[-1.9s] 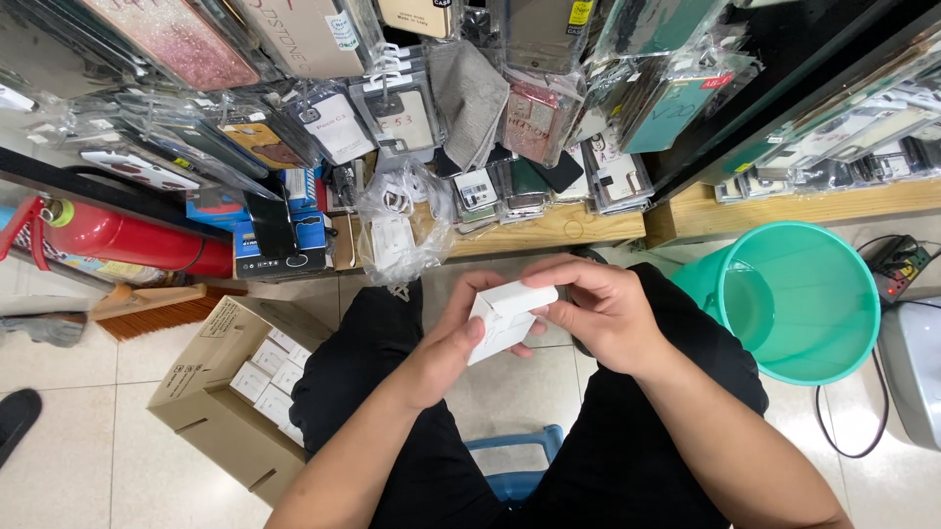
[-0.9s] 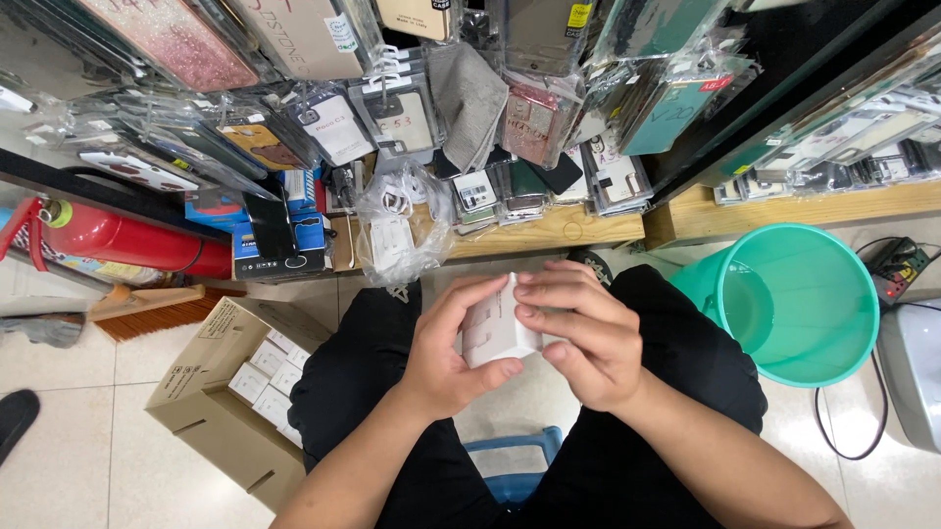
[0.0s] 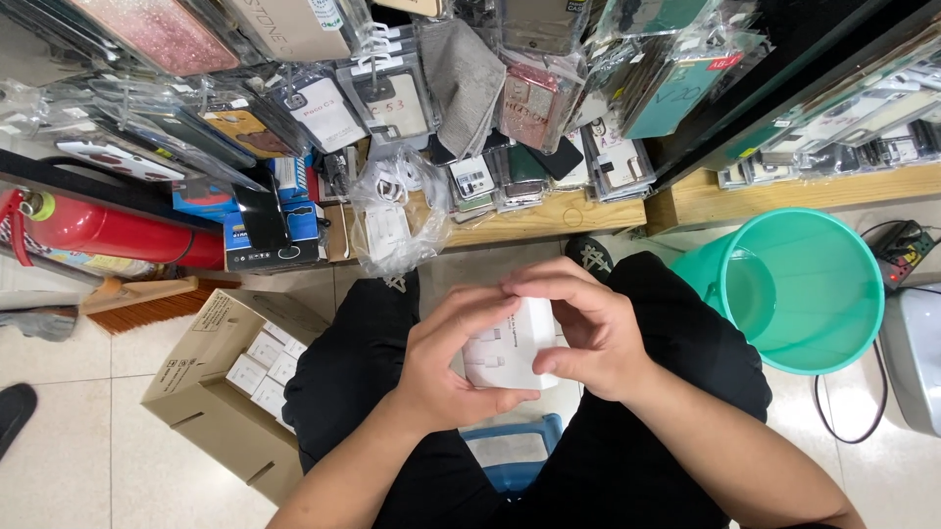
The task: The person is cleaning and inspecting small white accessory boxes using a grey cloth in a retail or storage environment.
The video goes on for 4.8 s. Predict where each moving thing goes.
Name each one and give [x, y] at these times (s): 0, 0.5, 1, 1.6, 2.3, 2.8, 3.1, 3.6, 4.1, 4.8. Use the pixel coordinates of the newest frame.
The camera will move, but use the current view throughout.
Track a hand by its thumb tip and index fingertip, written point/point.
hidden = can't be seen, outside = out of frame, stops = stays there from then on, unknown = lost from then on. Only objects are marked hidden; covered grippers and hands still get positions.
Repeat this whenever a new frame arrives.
small white accessory box: [510, 347] [521, 364] [535, 369] [517, 340] [497, 326] [494, 330] [492, 330] [490, 333] [496, 343] [523, 371]
left hand: [541, 383]/[517, 300] [547, 400]/[528, 314] [549, 416]/[532, 327] [536, 373]/[517, 299] [534, 373]/[493, 284] [538, 372]/[495, 279] [534, 367]/[496, 276] [526, 375]/[496, 286] [531, 384]/[507, 294] [552, 425]/[536, 324]
right hand: [534, 370]/[515, 286] [543, 306]/[529, 310] [594, 282]/[582, 302] [543, 307]/[540, 286] [525, 356]/[515, 272] [517, 337]/[508, 279] [510, 344]/[509, 280] [506, 372]/[508, 284] [509, 362]/[513, 292] [541, 305]/[544, 310]

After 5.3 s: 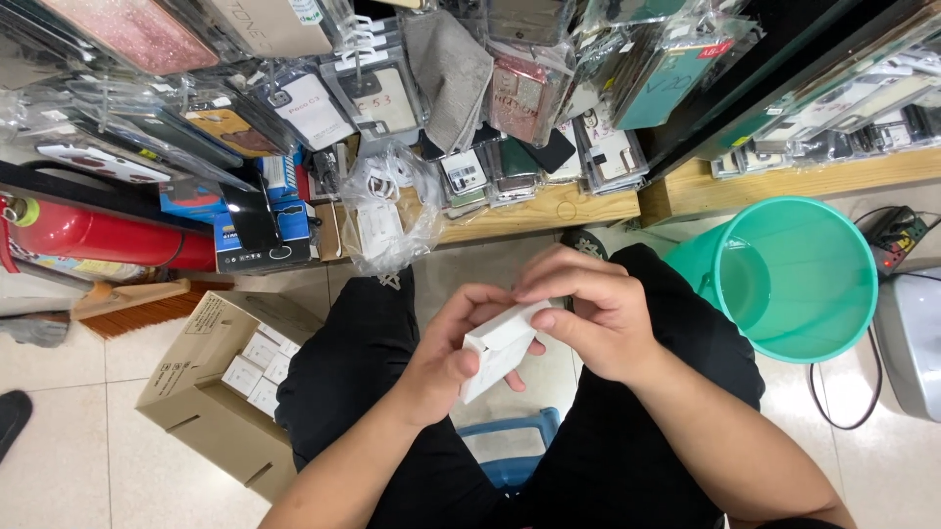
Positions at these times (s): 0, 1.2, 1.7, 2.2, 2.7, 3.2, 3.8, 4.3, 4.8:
small white accessory box: [500, 348] [496, 312] [496, 319] [495, 319] [494, 307] [473, 296] [476, 305] [484, 313] [455, 279]
left hand: [466, 369]/[514, 297] [474, 316]/[467, 261] [479, 314]/[479, 283] [470, 317]/[473, 291] [478, 309]/[468, 273] [452, 288]/[439, 254] [496, 363]/[437, 246] [498, 368]/[447, 259] [474, 294]/[429, 226]
right hand: [531, 319]/[518, 302] [511, 312]/[514, 277] [513, 309]/[515, 285] [513, 309]/[520, 288] [510, 302]/[524, 283] [495, 350]/[511, 226] [497, 358]/[528, 227] [500, 359]/[534, 226] [449, 357]/[451, 250]

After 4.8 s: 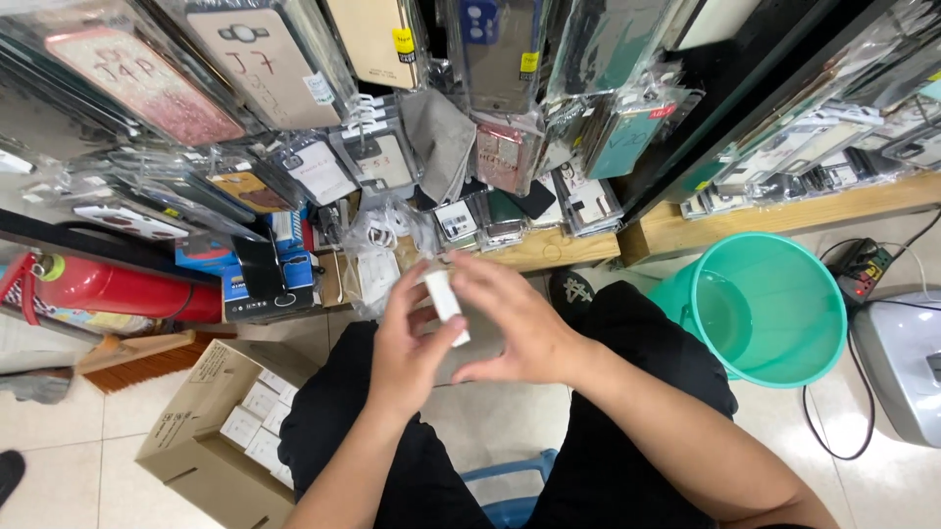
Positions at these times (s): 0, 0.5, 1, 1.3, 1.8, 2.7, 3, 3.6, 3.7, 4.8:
small white accessory box: [445, 306] [425, 314] [387, 312] [405, 314] [467, 294] [390, 285] hidden hidden hidden hidden
grey cloth: [438, 141] [436, 139] [472, 147] [513, 236] [470, 339] [487, 341] [469, 317] [453, 328] [450, 317] [456, 314]
left hand: [462, 319]/[422, 262] [392, 297]/[417, 270] [341, 293]/[384, 269] [355, 294]/[399, 270] [429, 266]/[464, 244] [332, 274]/[371, 241] [396, 288]/[423, 264] [405, 305]/[440, 293] [419, 304]/[457, 299] [450, 310]/[463, 274]
right hand: [442, 377]/[440, 278] [454, 140]/[451, 150] [505, 141]/[497, 125] [553, 210]/[545, 201] [460, 415]/[435, 336] [503, 327]/[488, 358] [466, 403]/[444, 312] [445, 394]/[432, 315] [453, 381]/[441, 295] [472, 370]/[451, 291]

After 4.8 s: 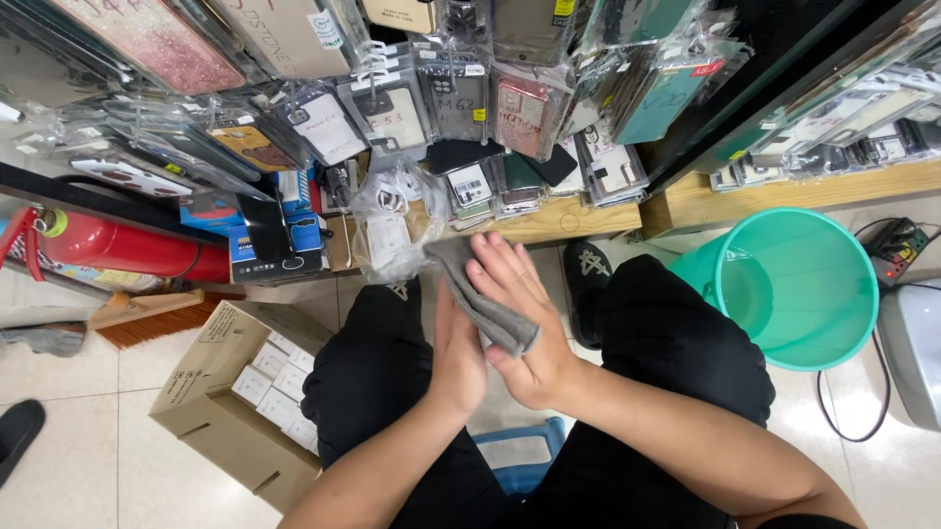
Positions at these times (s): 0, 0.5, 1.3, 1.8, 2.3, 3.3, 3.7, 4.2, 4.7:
small white accessory box: hidden [437, 279] [392, 263] [492, 326] [508, 332] [479, 314] [492, 325] [494, 310] [447, 284]
grey cloth: [479, 294] [457, 331] [503, 320] [536, 288] [532, 294] [521, 316] [525, 313] [534, 292] [508, 328]
left hand: [468, 285]/[482, 247] [391, 277]/[424, 252] [330, 245]/[377, 218] [490, 348]/[475, 283] [518, 367]/[475, 307] [511, 335]/[463, 277] [517, 362]/[461, 274] [523, 339]/[473, 271] [492, 302]/[438, 258]
right hand: [492, 352]/[471, 266] [470, 401]/[441, 329] [534, 314]/[524, 327] [601, 333]/[505, 263] [586, 349]/[505, 289] [550, 378]/[494, 292] [576, 360]/[505, 294] [566, 340]/[510, 270] [547, 385]/[492, 315]

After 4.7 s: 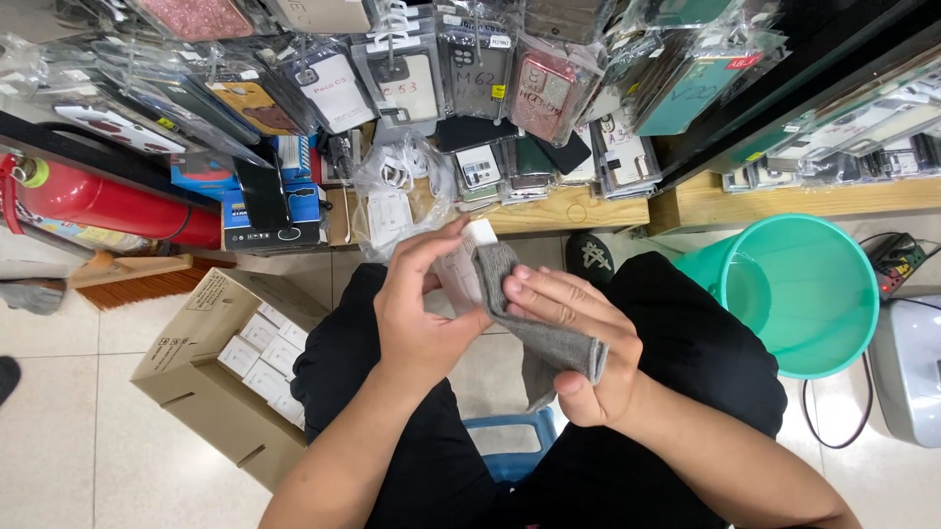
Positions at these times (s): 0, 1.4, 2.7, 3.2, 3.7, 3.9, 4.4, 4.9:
small white accessory box: [465, 270] [513, 310] [425, 247] [496, 309] [494, 316] [462, 291] [448, 270] [438, 273]
grey cloth: [532, 323] [557, 267] [467, 330] [502, 260] [502, 261] [493, 274] [544, 265] [515, 323]
left hand: [511, 293]/[457, 242] [498, 305]/[509, 263] [364, 235]/[414, 203] [486, 274]/[485, 260] [488, 285]/[493, 261] [434, 245]/[454, 230] [393, 233]/[443, 219] [383, 245]/[424, 233]
right hand: [574, 387]/[513, 307] [593, 274]/[547, 279] [506, 393]/[449, 338] [517, 314]/[504, 225] [517, 330]/[496, 243] [506, 367]/[469, 288] [557, 252]/[529, 255] [520, 376]/[498, 293]

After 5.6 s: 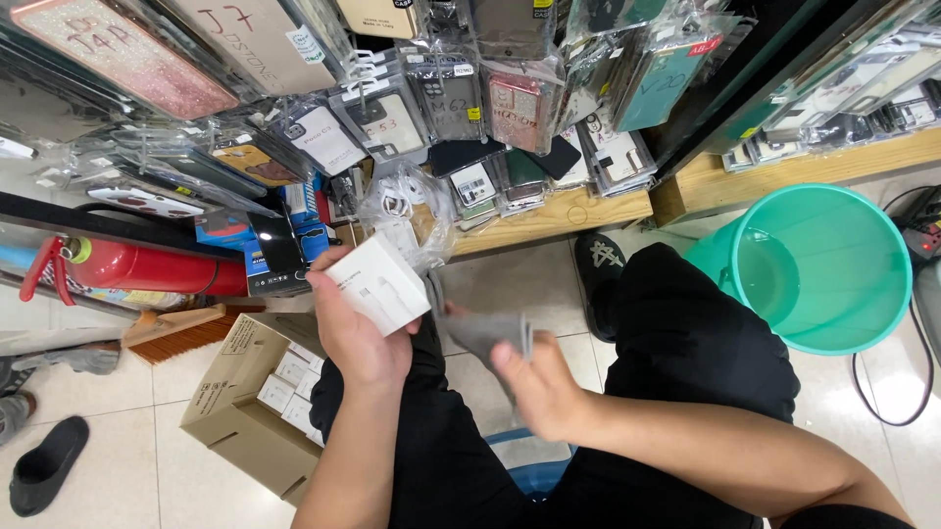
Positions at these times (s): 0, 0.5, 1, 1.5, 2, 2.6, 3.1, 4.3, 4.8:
small white accessory box: [378, 285] [435, 295] [452, 305] [415, 270] [413, 268] [506, 303] [492, 284] [470, 289] [432, 273]
grey cloth: [482, 334] [506, 311] [511, 301] [503, 299] [492, 293] [554, 247] [562, 247] [547, 288] [529, 286]
left hand: [312, 279]/[350, 254] [376, 298]/[408, 264] [392, 295]/[433, 272] [342, 261]/[386, 238] [352, 254]/[385, 239] [509, 310]/[476, 246] [518, 324]/[460, 254] [507, 310]/[434, 270] [479, 295]/[395, 257]
right hand: [496, 351]/[444, 327] [502, 299]/[449, 301] [503, 294]/[469, 312] [510, 269]/[494, 312] [502, 305]/[462, 281] [590, 222]/[535, 234] [610, 262]/[577, 257] [573, 258]/[511, 299] [558, 253]/[502, 290]

